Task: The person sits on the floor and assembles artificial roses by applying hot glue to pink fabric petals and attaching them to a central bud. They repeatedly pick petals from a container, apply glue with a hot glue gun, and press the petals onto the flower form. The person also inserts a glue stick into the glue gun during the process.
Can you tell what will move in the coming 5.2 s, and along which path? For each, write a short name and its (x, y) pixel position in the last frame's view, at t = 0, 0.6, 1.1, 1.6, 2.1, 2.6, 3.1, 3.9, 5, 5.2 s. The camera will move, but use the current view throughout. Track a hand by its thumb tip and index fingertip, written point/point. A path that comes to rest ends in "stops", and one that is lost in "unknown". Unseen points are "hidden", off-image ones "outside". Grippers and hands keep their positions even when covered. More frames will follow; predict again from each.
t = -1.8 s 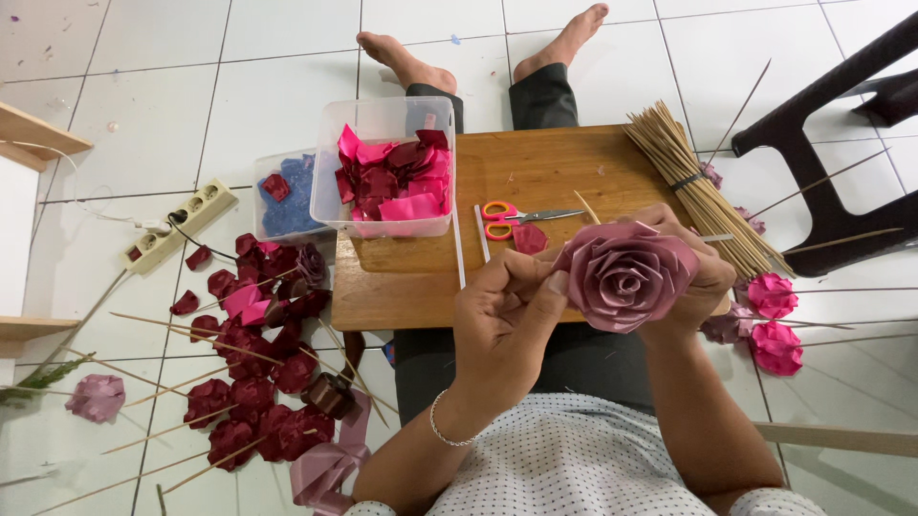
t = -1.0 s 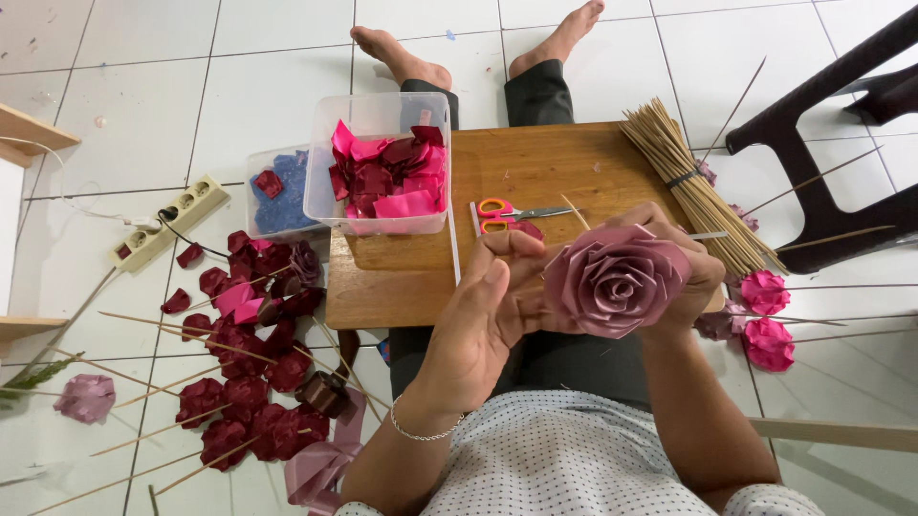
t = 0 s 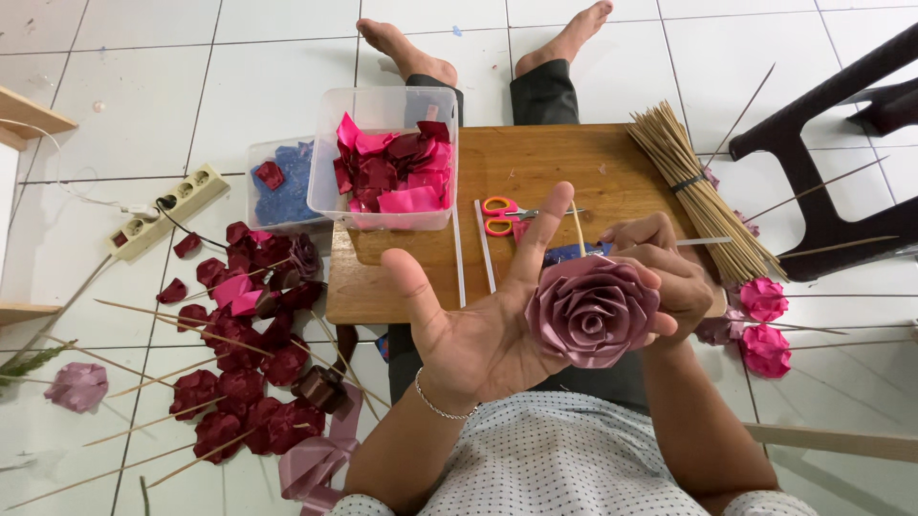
mauve ribbon rose on a wooden stick: (591, 311) (540, 211) stops
clear plastic tub of pink and red petals: (386, 158) (382, 158) (377, 159) (367, 171) (377, 171) (373, 172) (381, 173) (370, 163) stops
left hand: (385, 255)/(566, 192) (407, 213)/(408, 203) (415, 239)/(411, 228) (421, 254)/(414, 251) (425, 256)/(420, 254) (419, 255)/(418, 252) (420, 256)/(422, 251) (412, 253)/(411, 253) (390, 261)/(388, 260) (391, 263)/(392, 265)
right hand: (657, 327)/(608, 275) (571, 215)/(569, 211) (563, 186)/(559, 181) (401, 227)/(363, 211) (419, 179)/(411, 179) (401, 181)/(398, 189) (416, 206)/(414, 216) (391, 213)/(382, 202) (371, 220)/(374, 205) (373, 215)/(376, 207)

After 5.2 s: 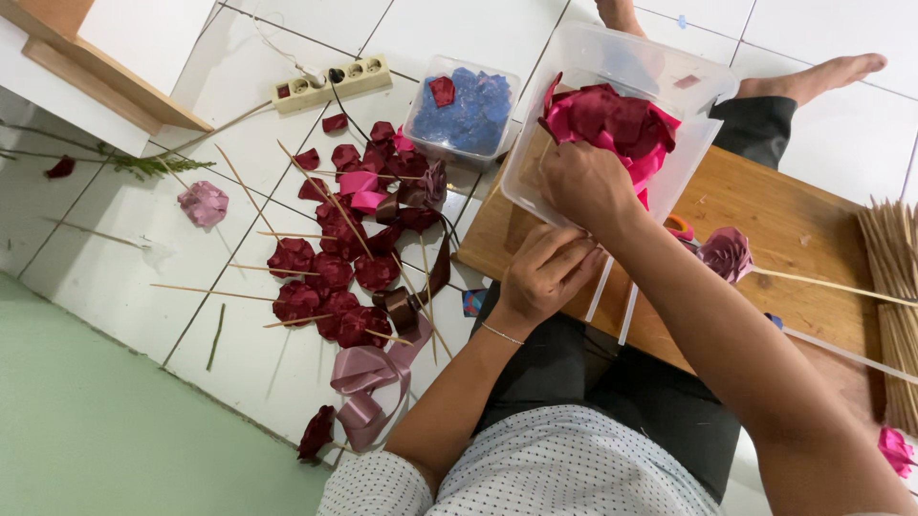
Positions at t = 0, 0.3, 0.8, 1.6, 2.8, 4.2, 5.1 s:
clear plastic tub of pink and red petals: (617, 136) (614, 143) (611, 163) (684, 160) stops
blue hot glue gun: (773, 321) (773, 321) (773, 321) (773, 321) (860, 370) (895, 416) outside
mauve fabric petal: hidden hidden (602, 164) (693, 180) (782, 305) (802, 309) (802, 328)
mauve fabric petal: hidden hidden hidden (809, 192) (856, 250) stops
left hand: (599, 245)/(599, 247) (599, 249)/(600, 242) (612, 269)/(614, 241) (688, 198)/(675, 181) (773, 316)/(768, 291) (786, 312)/(788, 297) (780, 324)/(792, 310)
right hand: (555, 181)/(564, 174) (544, 184)/(561, 177) (620, 166)/(621, 156) (784, 184)/(786, 148) (808, 391)/(825, 389) (801, 395)/(809, 409) (845, 393)/(848, 407)

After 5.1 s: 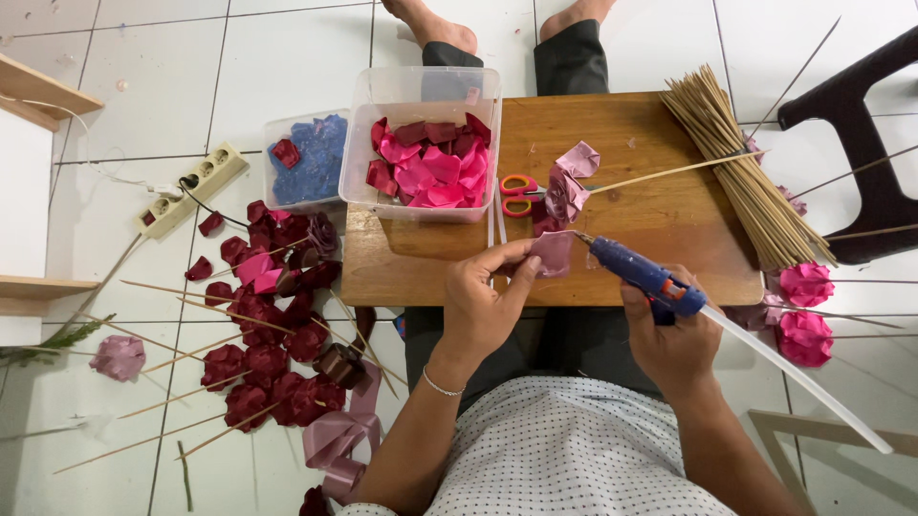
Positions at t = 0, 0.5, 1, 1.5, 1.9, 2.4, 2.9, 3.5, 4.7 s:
mauve ribbon rose on a wooden stick: (564, 195) (564, 195) (564, 195) (724, 226) (674, 252) (653, 265) (650, 273) (621, 289) (557, 212)
blue hot glue gun: (648, 280) (626, 252) (606, 261) stops
mauve fabric petal: (552, 252) (533, 254) (502, 250) (511, 252) (567, 248) (586, 267) hidden hidden hidden
left hand: (535, 257)/(539, 241) (515, 257)/(516, 240) (486, 253)/(482, 241) (488, 267)/(488, 254) (547, 262)/(540, 269) (580, 267)/(586, 264) (548, 266)/(586, 236) (479, 231)/(599, 183) (474, 269)/(504, 239)
right hand: (623, 286)/(642, 293) (615, 261)/(632, 286) (598, 199)/(598, 181) (762, 226)/(733, 226) (733, 243)/(678, 218) (675, 254)/(663, 262) (644, 257)/(655, 269) (647, 279)/(638, 274) (594, 219)/(590, 208)

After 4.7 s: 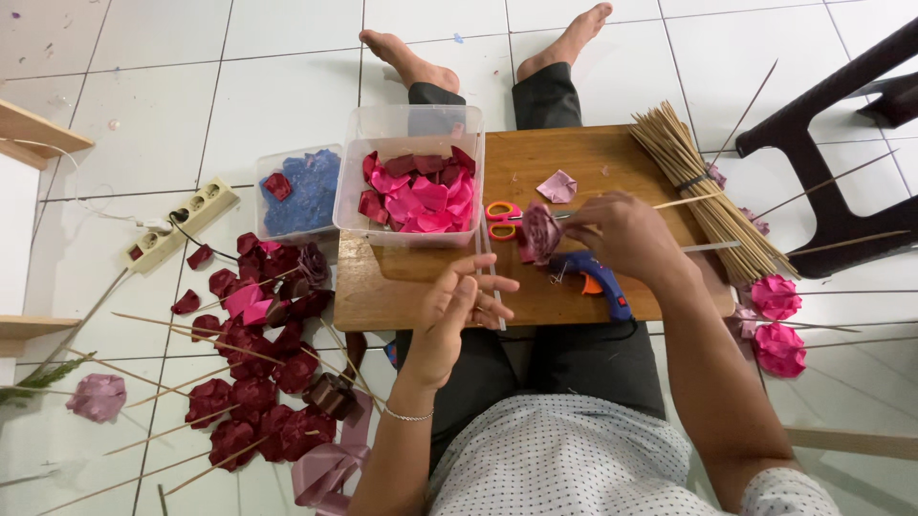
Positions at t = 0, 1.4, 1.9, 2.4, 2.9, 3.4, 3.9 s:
blue hot glue gun: (594, 277) (597, 267) (618, 275) (635, 288) (602, 321) (594, 310) (609, 293)
mauve fabric petal: (558, 186) (522, 288) (511, 276) (521, 264) (526, 262) (520, 261) (531, 270)
left hand: (466, 284)/(492, 257) (515, 290)/(506, 266) (517, 282)/(506, 257) (514, 271)/(509, 254) (520, 267)/(517, 254) (515, 266)/(514, 253) (527, 273)/(524, 260)
right hand: (574, 238)/(569, 228) (592, 296)/(616, 260) (629, 304)/(653, 273) (623, 320)/(646, 296) (586, 331)/(597, 325) (580, 319)/(598, 320) (595, 306)/(616, 310)

